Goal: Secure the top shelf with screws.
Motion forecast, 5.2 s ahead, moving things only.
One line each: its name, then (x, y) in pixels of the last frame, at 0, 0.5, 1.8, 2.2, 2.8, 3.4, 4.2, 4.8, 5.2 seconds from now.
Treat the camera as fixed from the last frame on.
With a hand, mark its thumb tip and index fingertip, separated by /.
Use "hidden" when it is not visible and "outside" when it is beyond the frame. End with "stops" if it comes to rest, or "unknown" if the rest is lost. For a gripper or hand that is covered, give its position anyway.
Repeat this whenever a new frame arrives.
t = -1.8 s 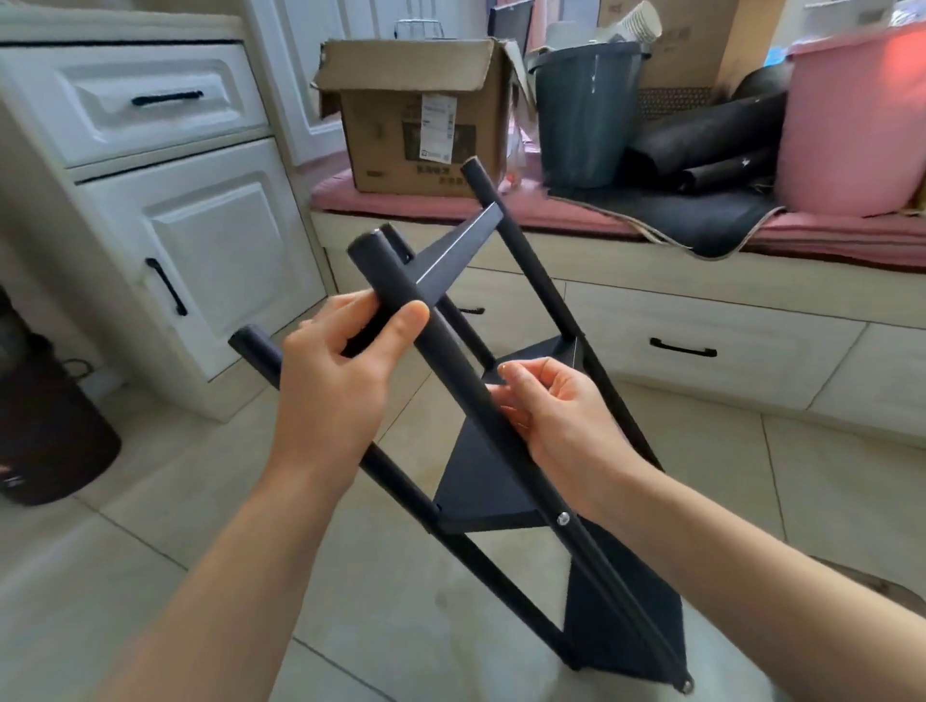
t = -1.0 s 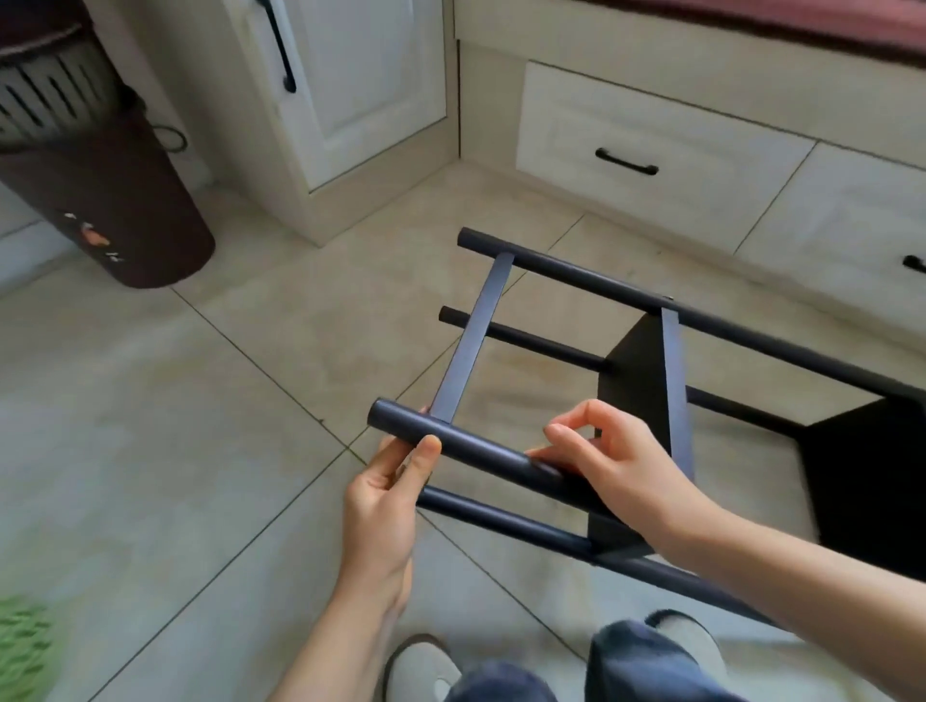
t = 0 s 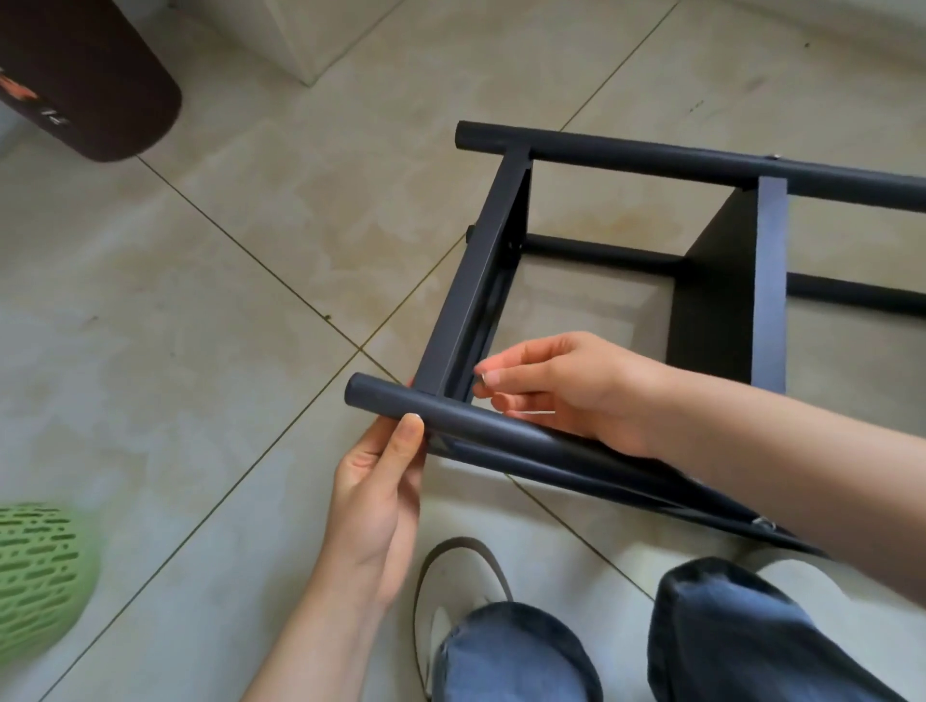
small metal nut: (479, 379) (456, 376) hidden hidden hidden hidden hidden hidden hidden
left hand: (420, 422)/(437, 399) (427, 430)/(426, 407) (414, 438)/(359, 360) (415, 450)/(431, 340) (412, 450)/(470, 329) (408, 449)/(464, 322) (415, 447)/(470, 325) stops
right hand: (482, 386)/(475, 379) (458, 377)/(455, 378) (432, 404)/(436, 419) (427, 404)/(429, 417) (430, 404)/(438, 418) (429, 405)/(426, 417) (432, 406)/(438, 418) stops

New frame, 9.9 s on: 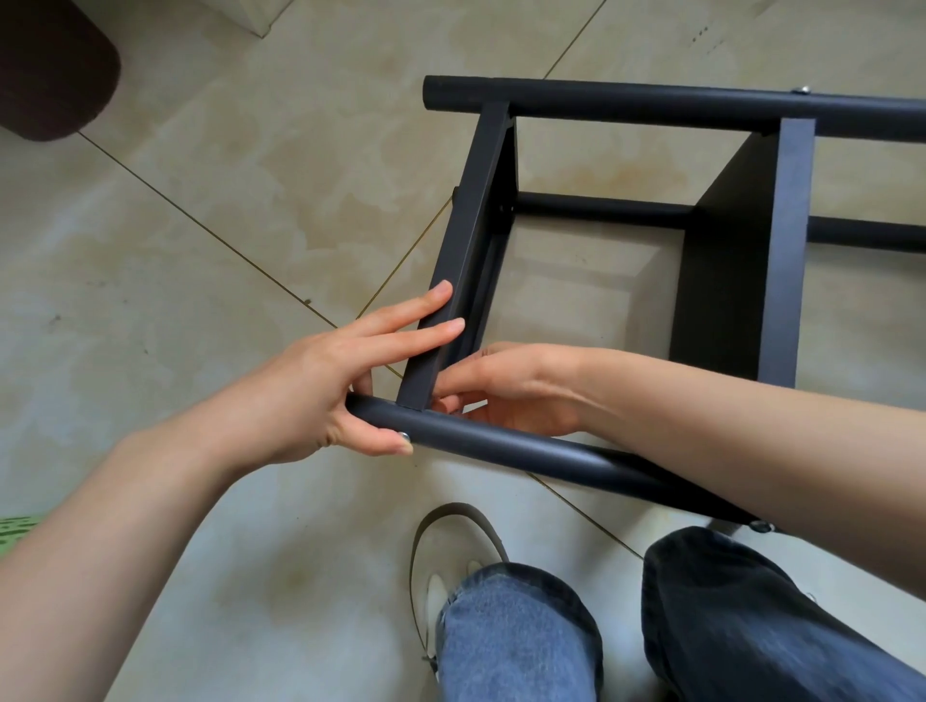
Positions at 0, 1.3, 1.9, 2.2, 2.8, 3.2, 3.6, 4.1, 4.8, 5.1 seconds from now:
black three-tier shelf rack: (742, 279) (742, 279) (743, 281) (742, 279) (742, 279) (742, 278) (743, 278) (740, 280) (754, 346) (760, 352)
left hand: (399, 456)/(464, 332) (398, 457)/(465, 323) (401, 455)/(466, 324) (399, 456)/(464, 325) (399, 456)/(464, 325) (400, 456)/(466, 325) (400, 455)/(465, 325) (400, 453)/(465, 326) (414, 437)/(400, 384) (439, 414)/(441, 396)
right hand: (417, 400)/(427, 407) (424, 397)/(429, 407) (421, 403)/(429, 414) (423, 401)/(436, 413) (423, 393)/(427, 405) (424, 395)/(438, 405) (425, 397)/(437, 406) (423, 400)/(421, 399) (574, 244)/(561, 266) (652, 146)/(636, 130)

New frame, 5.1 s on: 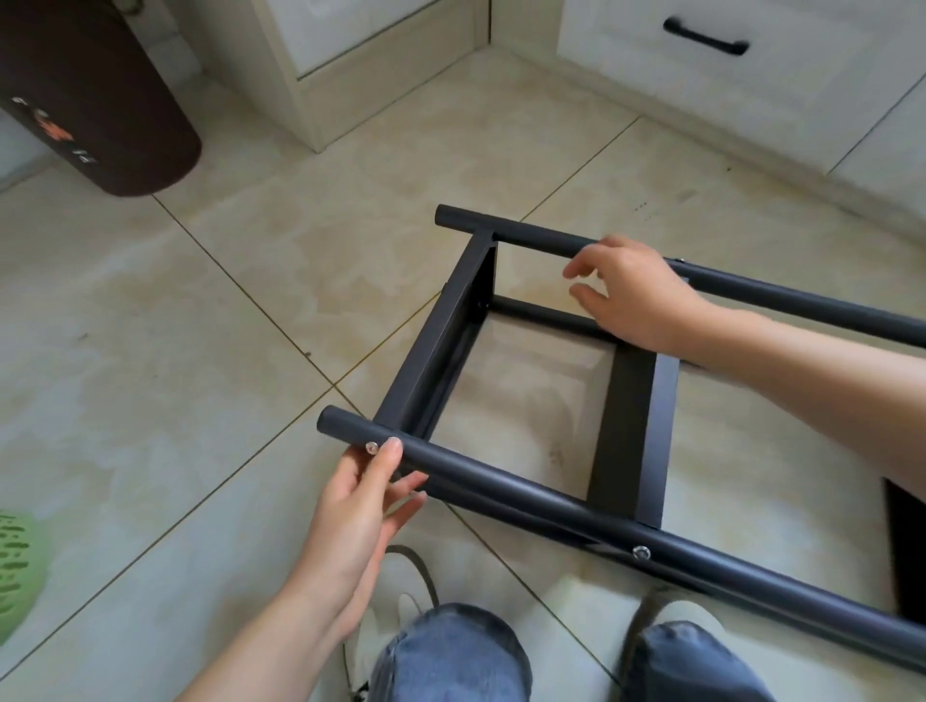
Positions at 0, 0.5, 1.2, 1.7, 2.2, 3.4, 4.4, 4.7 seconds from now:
black three-tier shelf rack: (634, 431) (636, 416) (692, 248) outside hidden hidden hidden hidden
left hand: (397, 447)/(403, 438) (459, 441)/(400, 424) (414, 246)/(307, 184) unknown
right hand: (574, 282)/(568, 269) (582, 251)/(569, 229) outside outside unknown

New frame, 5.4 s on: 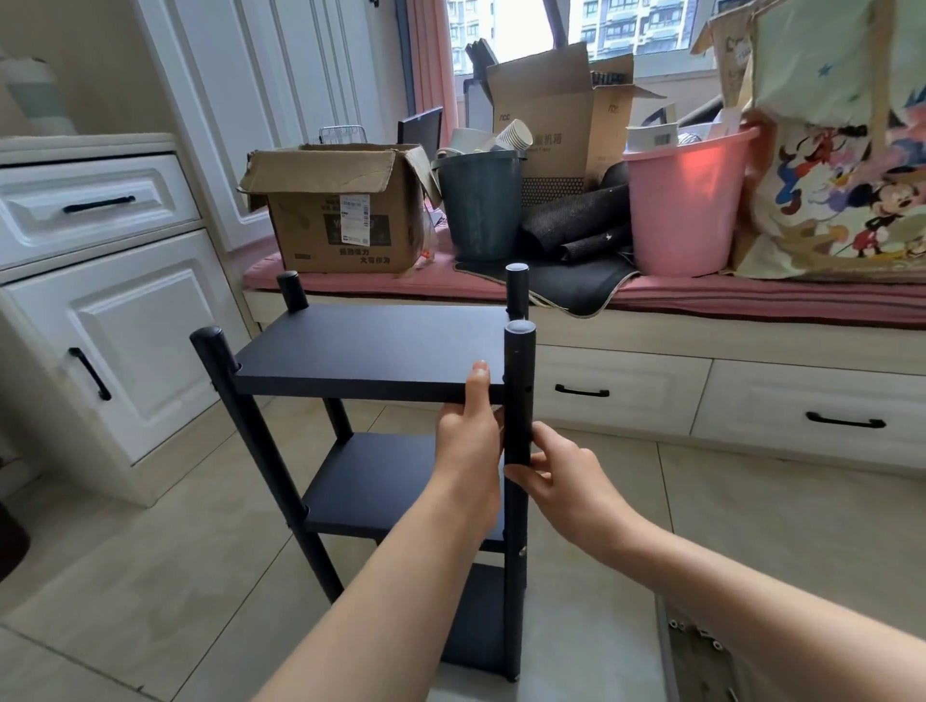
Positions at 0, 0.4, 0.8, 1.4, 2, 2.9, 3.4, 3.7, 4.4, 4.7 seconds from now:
black three-tier shelf rack: (398, 485) (415, 488) (443, 491) (494, 482) (505, 490) (468, 510) (444, 514) stops
long silver screw: hidden outside outside hidden hidden hidden (634, 428) (623, 435) stops
left hand: (489, 364)/(518, 389) (494, 368)/(534, 386) (492, 374)/(524, 379) (535, 371)/(569, 376) (553, 382)/(594, 384) (568, 389)/(597, 388) (560, 391)/(631, 414) (560, 396)/(594, 418) (564, 403)/(583, 411) (562, 403)/(586, 411)
right hand: (509, 464)/(502, 443) (532, 463)/(533, 446) (645, 542)/(647, 539) (697, 693)/(719, 680) (675, 691)/(663, 685) (649, 593)/(650, 590) (656, 435)/(664, 440) (641, 454)/(653, 461) (651, 449)/(661, 456) (645, 457)/(657, 463)

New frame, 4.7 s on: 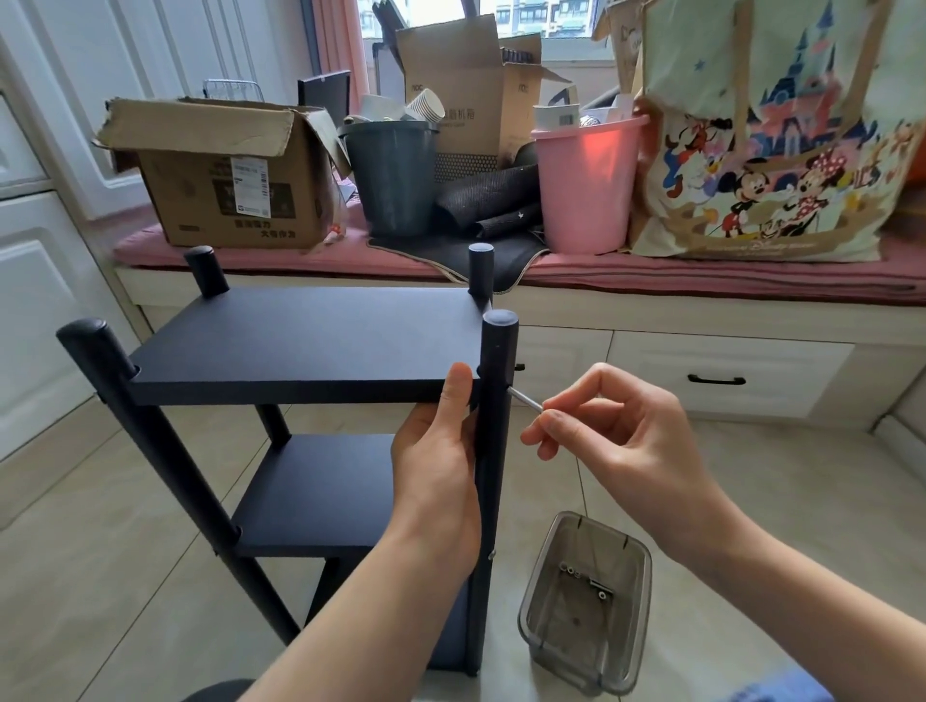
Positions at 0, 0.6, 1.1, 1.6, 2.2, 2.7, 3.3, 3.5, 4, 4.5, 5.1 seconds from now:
black three-tier shelf rack: (343, 489) (344, 491) (345, 493) (345, 494) (347, 495) (348, 494) (351, 492) (352, 492) (351, 493) (351, 494) (321, 496)
long silver screw: (527, 400) (514, 390) (511, 388) (512, 386) (513, 387) (514, 388) (516, 380) (515, 382) hidden hidden hidden
left hand: (464, 369)/(490, 377) (470, 377)/(480, 376) (467, 377)/(488, 374) (471, 374)/(486, 368) (470, 375)/(481, 370) (472, 376)/(481, 371) (479, 371)/(487, 366) (478, 370)/(486, 366) (484, 372)/(491, 361) (482, 370)/(482, 357) (462, 391)/(460, 412)
right hand: (542, 416)/(553, 420) (513, 400)/(525, 399) (509, 401)/(523, 398) (505, 395)/(525, 389) (500, 388)/(520, 395) (512, 396)/(516, 391) (513, 386)/(522, 388) (513, 388)/(523, 390) (509, 384)/(518, 393) (503, 382)/(518, 385) (497, 389)/(482, 338)

